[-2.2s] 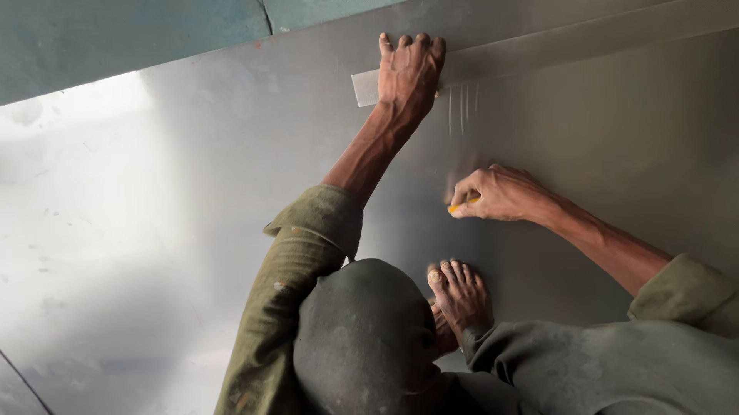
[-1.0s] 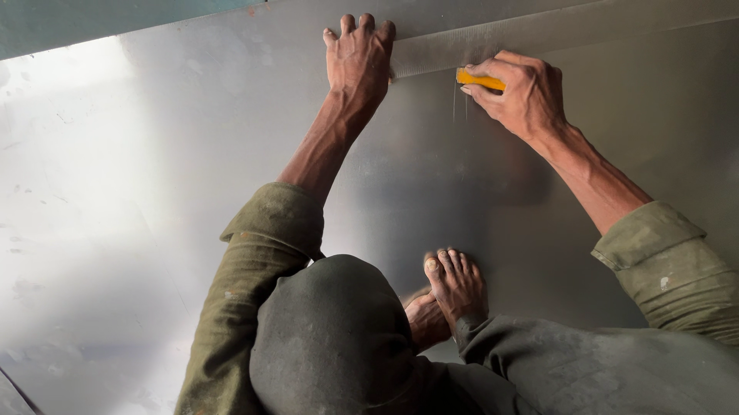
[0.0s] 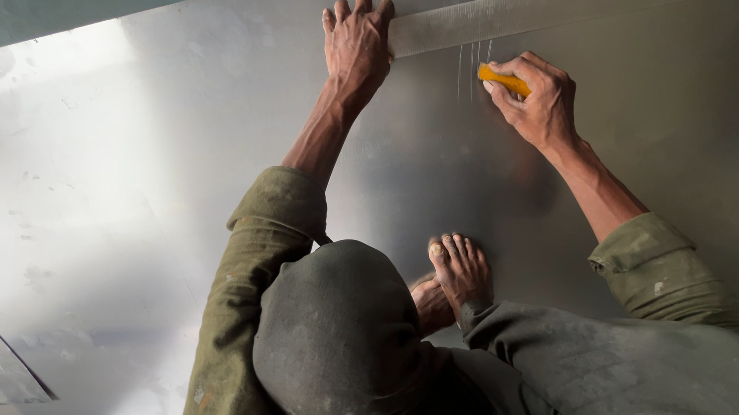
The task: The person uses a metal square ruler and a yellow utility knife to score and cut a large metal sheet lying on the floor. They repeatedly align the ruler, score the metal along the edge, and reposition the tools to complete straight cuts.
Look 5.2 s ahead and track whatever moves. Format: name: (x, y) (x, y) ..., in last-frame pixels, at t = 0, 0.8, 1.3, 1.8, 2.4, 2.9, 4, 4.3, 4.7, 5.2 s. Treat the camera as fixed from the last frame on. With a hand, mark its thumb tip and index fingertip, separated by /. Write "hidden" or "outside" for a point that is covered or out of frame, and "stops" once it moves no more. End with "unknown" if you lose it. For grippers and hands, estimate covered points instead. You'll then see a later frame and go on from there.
metal L-shaped square ruler: (583, 7) (599, 2) (598, 13) (590, 16) (590, 15) (588, 17) (360, 41) (306, 70) (303, 81) (307, 81)
yellow utility knife: (508, 82) (475, 68) (473, 104) (475, 70) (482, 72) (466, 61) outside (472, 5) (517, 32) (521, 55)
left hand: (382, 53)/(386, 10) (379, 44)/(389, 19) (387, 43)/(393, 37) (382, 39)/(391, 28) (390, 35)/(397, 22) (383, 38)/(397, 11) (184, 92)/(151, 54) (209, 108)/(193, 76) (199, 113)/(181, 81) (204, 115)/(177, 85)
right hand: (490, 81)/(497, 76) (456, 80)/(461, 61) (459, 109)/(466, 96) (455, 81)/(465, 65) (456, 87)/(464, 71) (466, 76)/(474, 66) (512, 8)/outside (453, 30)/(466, 4) (508, 29)/(511, 30) (500, 56)/(523, 59)

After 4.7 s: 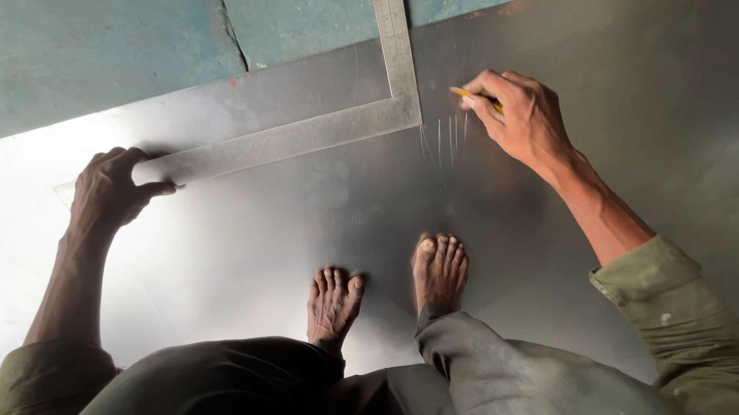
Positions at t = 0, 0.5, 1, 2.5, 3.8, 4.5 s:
yellow utility knife: (480, 99) (488, 113) (539, 63) (437, 66) (434, 88) (449, 92)
left hand: (174, 193)/(151, 163) (179, 193)/(148, 167) (179, 193)/(151, 168) (184, 179)/(155, 159) (119, 203)/(112, 179) (132, 184)/(117, 166)
right hand: (471, 97)/(475, 97) (467, 115)/(490, 117) (511, 60)/(536, 62) (424, 97)/(436, 71) (434, 104)/(448, 77) (438, 106)/(448, 92)

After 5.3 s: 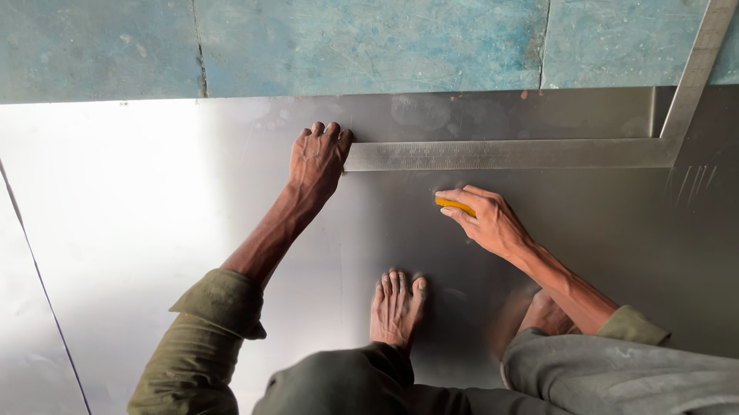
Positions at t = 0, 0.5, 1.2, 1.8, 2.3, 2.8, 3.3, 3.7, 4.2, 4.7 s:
yellow utility knife: (457, 206) (447, 185) (445, 195) (435, 269) (434, 183) (423, 243) (425, 181) (440, 190) (428, 182) (430, 188)
right hand: (446, 214)/(439, 195) (436, 190)/(435, 174) (427, 209)/(425, 194) (429, 264)/(429, 258) (423, 191)/(425, 178) (410, 235)/(411, 223) (418, 207)/(422, 200) (429, 202)/(428, 187) (421, 188)/(424, 175) (416, 208)/(416, 192)

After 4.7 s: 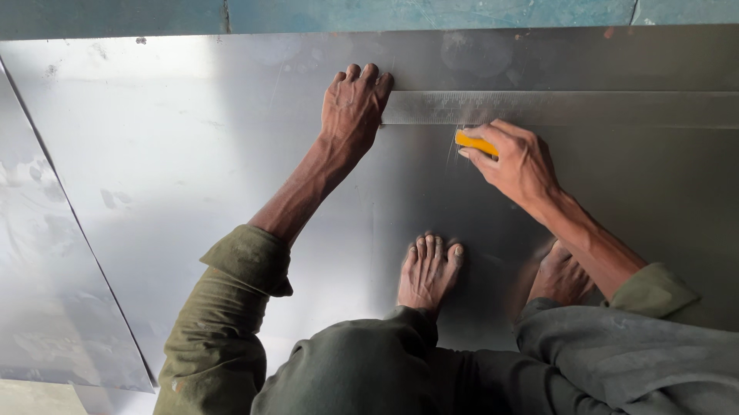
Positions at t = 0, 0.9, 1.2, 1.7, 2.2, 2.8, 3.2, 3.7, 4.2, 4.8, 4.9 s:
metal L-shaped square ruler: (566, 108) (576, 112) (571, 104) (578, 103) (547, 103) (554, 104) stops
yellow utility knife: (478, 144) (479, 232) (416, 278) (441, 163) (462, 136) (443, 220) (470, 157) (470, 139) stops
left hand: (371, 112)/(378, 85) (371, 127)/(376, 89) (377, 122)/(382, 82) (373, 117)/(377, 81) (371, 120)/(376, 84) (373, 111)/(376, 87) (376, 118)/(377, 82) stops
right hand: (460, 166)/(461, 148) (464, 233)/(460, 216) (389, 280)/(393, 259) (436, 177)/(434, 154) (451, 144)/(457, 129) (432, 209)/(437, 197) (458, 162)/(461, 144) (457, 146)/(460, 131) (450, 159)/(457, 152) (456, 143)/(460, 129) (448, 145)/(454, 133)

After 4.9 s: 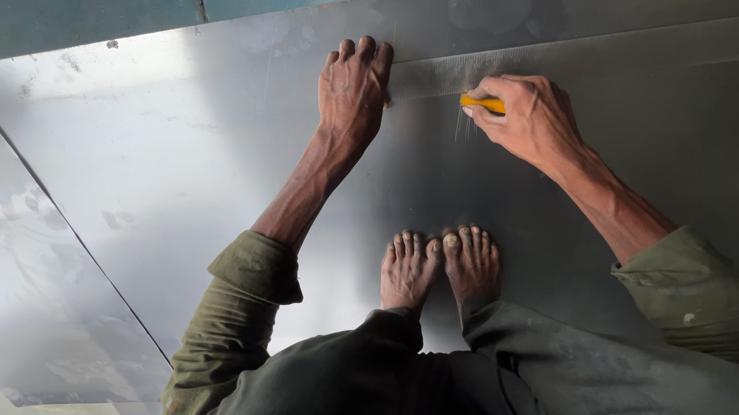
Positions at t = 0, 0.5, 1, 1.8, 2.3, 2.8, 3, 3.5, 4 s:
metal L-shaped square ruler: (583, 55) (587, 54) (573, 56) (572, 61) (569, 61) (451, 61) (326, 87) (158, 159) (158, 156)
yellow utility knife: (486, 104) (496, 191) (510, 140) (450, 218) (467, 111) (528, 133) (540, 110) (510, 88) (507, 88)
left hand: (378, 95)/(377, 58) (376, 98)/(379, 57) (371, 94)/(371, 52) (378, 95)/(377, 56) (374, 99)/(376, 55) (248, 123)/(222, 85) (309, 231)/(298, 206) (421, 264)/(423, 247) (424, 263)/(425, 250)
right hand: (465, 118)/(470, 103) (483, 199)/(482, 185) (489, 146)/(495, 124) (430, 190)/(430, 179) (454, 122)/(459, 105) (529, 138)/(524, 133) (523, 105)/(524, 105) (491, 89)/(505, 87) (488, 89)/(509, 92)

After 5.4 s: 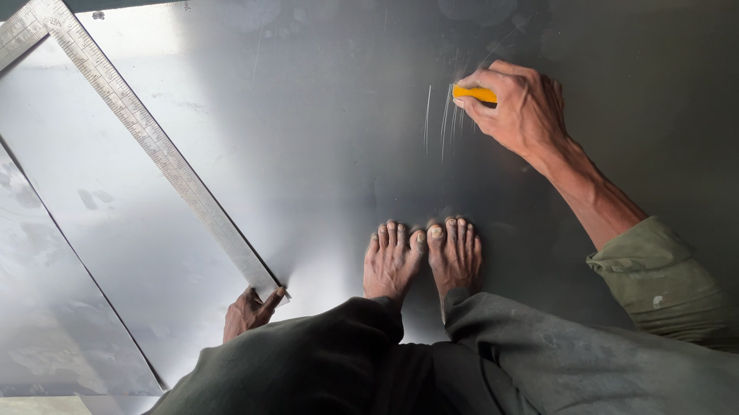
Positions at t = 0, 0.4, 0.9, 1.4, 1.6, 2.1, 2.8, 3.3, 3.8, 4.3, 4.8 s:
metal L-shaped square ruler: (150, 141) (151, 135) (245, 115) (289, 89) (285, 96) (283, 96) (283, 91) (294, 83) (313, 69) (304, 66) (302, 73)
yellow utility knife: (477, 95) (459, 149) (459, 86) (458, 15) (439, 31) (433, 33) (445, 48) (467, 38) (349, 9) (245, 107) (233, 108)
left hand: (408, 249)/(411, 233) (407, 255)/(411, 238) (152, 265)/(128, 252) (94, 118)/(85, 95) (78, 124)/(78, 96) (71, 125)/(66, 103) (87, 113)/(68, 104) (98, 103)/(83, 89) (133, 92)/(119, 73) (131, 77)/(132, 65) (132, 83)/(129, 72)
right hand: (463, 104)/(464, 88) (449, 163)/(450, 152) (424, 20)/outside (438, 54)/(457, 26) (426, 72)/(453, 48) (423, 69)/(447, 38) (438, 74)/(463, 36) (458, 65)/(484, 36) (335, 40)/(343, 3) (239, 117)/(238, 99) (228, 120)/(227, 105)

